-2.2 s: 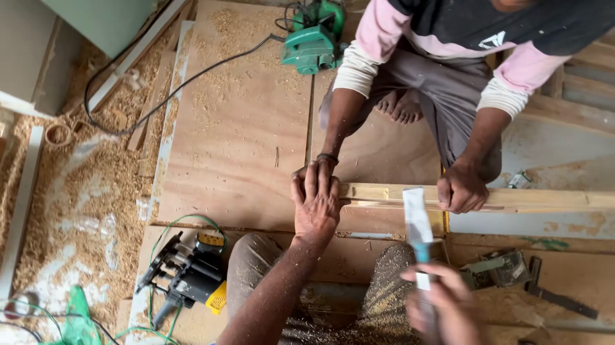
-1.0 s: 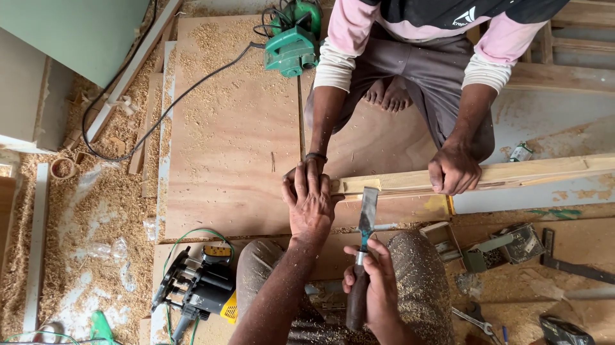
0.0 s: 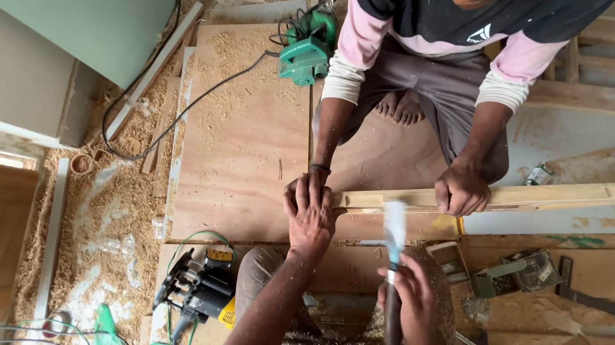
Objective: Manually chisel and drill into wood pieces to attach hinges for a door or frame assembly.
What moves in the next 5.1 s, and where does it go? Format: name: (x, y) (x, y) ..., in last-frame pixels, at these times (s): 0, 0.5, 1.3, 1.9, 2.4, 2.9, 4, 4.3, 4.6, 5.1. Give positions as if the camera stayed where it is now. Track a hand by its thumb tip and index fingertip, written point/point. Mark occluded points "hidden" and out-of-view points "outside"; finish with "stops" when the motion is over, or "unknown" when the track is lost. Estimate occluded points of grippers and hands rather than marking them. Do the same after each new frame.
chisel with dark handle: (393, 271) (435, 315) (458, 337) (449, 315) (470, 324) outside hidden hidden hidden hidden
light wooden door frame: (466, 199) (463, 211) (338, 224) (348, 228) (340, 226) (325, 224) (349, 243) (363, 232) stops
left hand: (333, 210)/(324, 186) (386, 224)/(368, 190) (279, 223)/(264, 201) (411, 247)/(393, 222) (410, 247)/(389, 224) (395, 241)/(380, 211) (354, 276)/(361, 263) (286, 342)/(288, 324) outside/(263, 337) outside/(257, 342)
right hand: (400, 276)/(400, 255) (436, 332)/(435, 311) outside/(463, 336) (446, 340)/(455, 310) outside/(475, 319) outside (437, 305)/(439, 295) (432, 279)/(428, 268) (435, 273)/(437, 271) (437, 276)/(441, 268)

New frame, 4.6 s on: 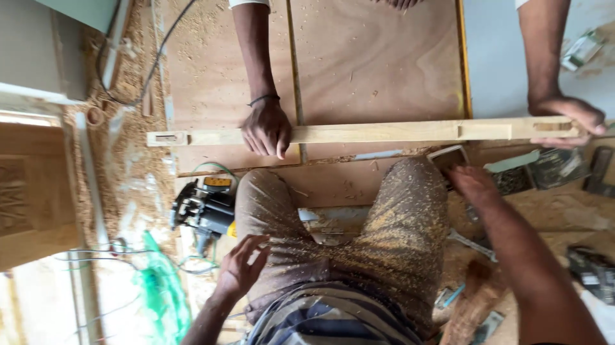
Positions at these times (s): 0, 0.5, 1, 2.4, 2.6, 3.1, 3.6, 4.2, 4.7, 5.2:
metal butt hinge: hidden hidden (404, 206) (307, 201) (316, 218) (307, 236) (322, 259) (303, 238) (313, 214) (305, 222)
left hand: (267, 250)/(266, 239) (260, 253)/(259, 243) (354, 227)/(348, 201) (288, 189)/(290, 196) (291, 209)/(299, 215) (286, 229)/(290, 231) (297, 249)/(303, 253) (281, 238)/(286, 228) (310, 258)/(312, 249) (285, 234)/(300, 218)
right hand: (443, 172)/(446, 170) (445, 175)/(451, 167) (403, 206)/(405, 201) (322, 212)/(322, 205) (337, 219)/(335, 224) (324, 232)/(326, 237) (343, 253)/(354, 261) (315, 249)/(307, 238) (331, 223)/(324, 221) (329, 231)/(338, 234)

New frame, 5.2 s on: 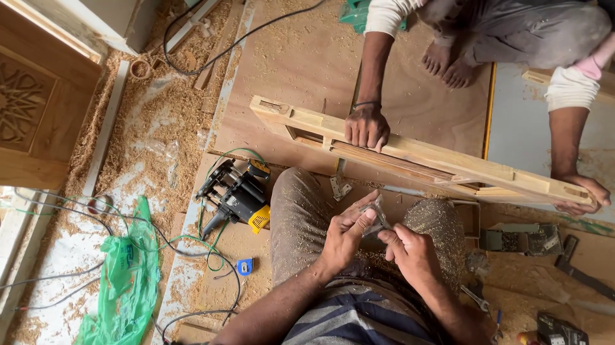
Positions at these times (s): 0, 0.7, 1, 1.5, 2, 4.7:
metal butt hinge: (373, 217) (342, 199) (363, 212) (387, 227) (419, 221) hidden
left hand: (371, 214)/(381, 207) (330, 193)/(338, 189) (353, 204)/(364, 195) (377, 220)/(386, 210) (414, 214)/(412, 215) (250, 308)/(239, 306)
right hand: (383, 234)/(385, 242) (393, 239)/(397, 237) (367, 231)/(377, 213) (401, 235)/(388, 231) (433, 232)/(427, 227) (461, 236)/(459, 234)

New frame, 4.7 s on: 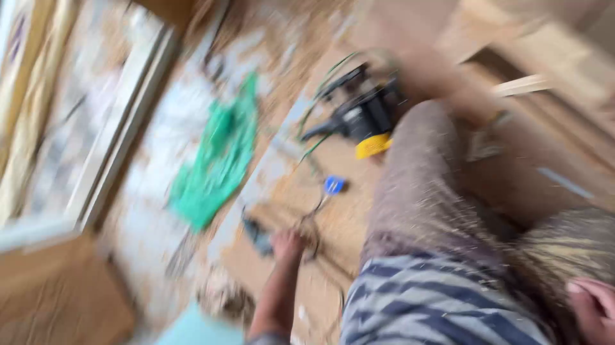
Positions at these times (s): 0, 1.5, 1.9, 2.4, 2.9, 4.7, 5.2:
light wooden door frame: (548, 72) (548, 72) (548, 72) (548, 72) (548, 72) (547, 134) (552, 134)
teal corded electric drill: (261, 237) outside outside (610, 344) (600, 344) outside outside
left hand: (305, 241)/(297, 234) (468, 195)/(463, 186) (452, 203)/(459, 193) (477, 210)/(475, 196) (475, 208)/(478, 198) outside outside
right hand: (589, 289)/(587, 284) outside/(597, 344) outside outside/(584, 335) outside/(578, 341) outside outside

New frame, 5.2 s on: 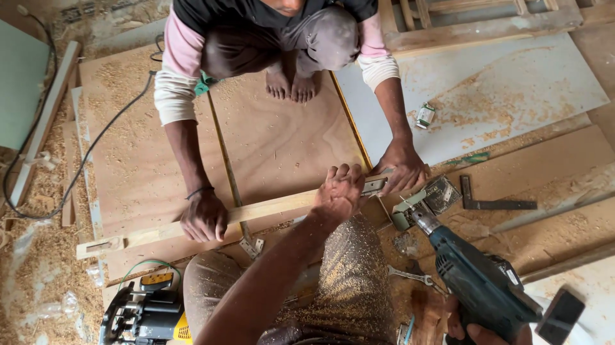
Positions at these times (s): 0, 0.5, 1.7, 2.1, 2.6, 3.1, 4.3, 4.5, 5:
light wooden door frame: (252, 214) (248, 214) (242, 212) (240, 212) (240, 213) (240, 214) (232, 209) (238, 206) (252, 218)
teal corded electric drill: (476, 278) (439, 244) (449, 220) (439, 206) (427, 189) (427, 189) (428, 188) (426, 177) (443, 289)
left hand: (366, 199)/(359, 178) (358, 197)/(357, 178) (356, 195)/(359, 179) (358, 195)/(359, 180) (364, 201)/(360, 181) (366, 202)/(360, 181) (359, 190)/(360, 178) (359, 184)/(360, 175) (316, 240)/(332, 245)
right hand: (470, 328)/(466, 282) (439, 281)/(436, 253) (457, 256)/(453, 232) (445, 238)/(443, 217) (428, 213)/(431, 205) (432, 213)/(433, 205) (438, 219)/(440, 200) (430, 208)/(435, 195) (450, 328)/(442, 308)

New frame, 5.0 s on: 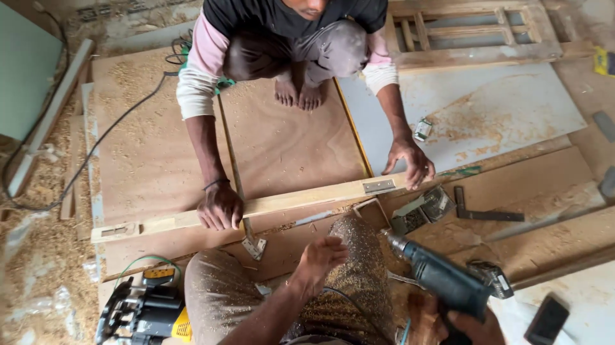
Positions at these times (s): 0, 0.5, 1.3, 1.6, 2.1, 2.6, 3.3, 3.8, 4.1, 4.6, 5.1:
teal corded electric drill: (445, 280) (436, 300) (438, 290) (459, 275) (452, 224) (457, 243) (438, 283) (441, 276) (447, 243) (437, 212) (431, 204)
small metal screw: hidden (355, 241) (366, 234) (380, 205) (378, 189) (383, 196) (357, 227) (367, 215) (378, 194) hidden hidden
left hand: (325, 233)/(340, 240) (344, 230)/(352, 236) (353, 223)/(364, 220) (358, 200)/(352, 180) (357, 192)/(356, 176) (349, 191)/(352, 176) (349, 218)/(359, 221) (364, 207)/(368, 213) (381, 203)/(385, 203) (384, 200)/(375, 190) (382, 196)/(384, 191)
right hand: (453, 315)/(444, 299) (442, 342)/(426, 314) (449, 327)/(427, 291) (469, 315)/(444, 289) (461, 257)/(449, 236) (458, 275)/(448, 248) (448, 322)/(431, 285) (443, 319)/(431, 280) (449, 280)/(440, 253) (449, 245)/(438, 227) (446, 234)/(436, 212)

